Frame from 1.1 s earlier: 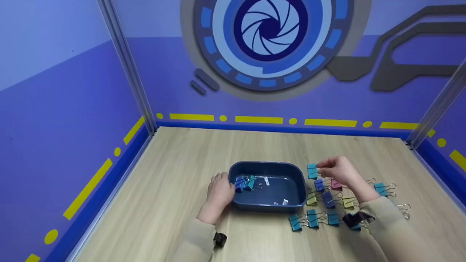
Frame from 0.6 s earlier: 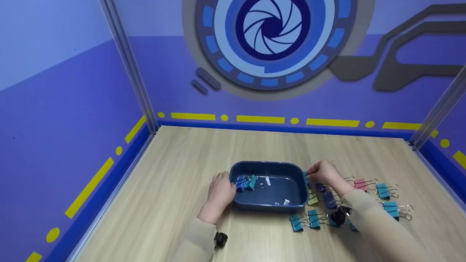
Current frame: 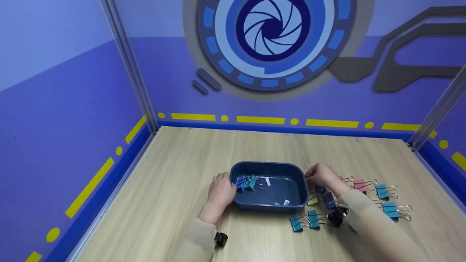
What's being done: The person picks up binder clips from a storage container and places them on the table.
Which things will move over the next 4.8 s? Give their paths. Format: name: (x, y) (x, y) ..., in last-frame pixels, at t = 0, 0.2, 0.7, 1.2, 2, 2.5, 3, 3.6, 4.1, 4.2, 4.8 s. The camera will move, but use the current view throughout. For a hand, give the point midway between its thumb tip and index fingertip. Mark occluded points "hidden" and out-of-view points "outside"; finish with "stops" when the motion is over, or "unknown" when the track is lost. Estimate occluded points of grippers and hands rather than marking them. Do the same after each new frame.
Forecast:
teal binder clip: (251, 183) (251, 183) (251, 183) (251, 183) (250, 184) (250, 184) (254, 178) (290, 174) (339, 189) (349, 192) (396, 222)
right hand: (308, 182) (309, 182) (309, 163) (286, 163) (256, 180) (255, 185) (262, 179) (298, 175) (346, 189) (356, 192) (401, 222)

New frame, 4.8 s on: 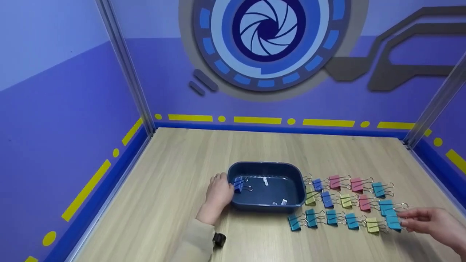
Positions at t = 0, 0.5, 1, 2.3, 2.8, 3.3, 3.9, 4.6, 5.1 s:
teal binder clip: (392, 220) (392, 234) stops
blue binder clip: (238, 186) (238, 186) (238, 186) (238, 186) (238, 186) (238, 186) (237, 184) (246, 178) (287, 175)
right hand: (397, 220) (398, 235) (394, 233) (302, 175) (264, 179) (248, 182) (245, 184) (255, 178) (297, 176)

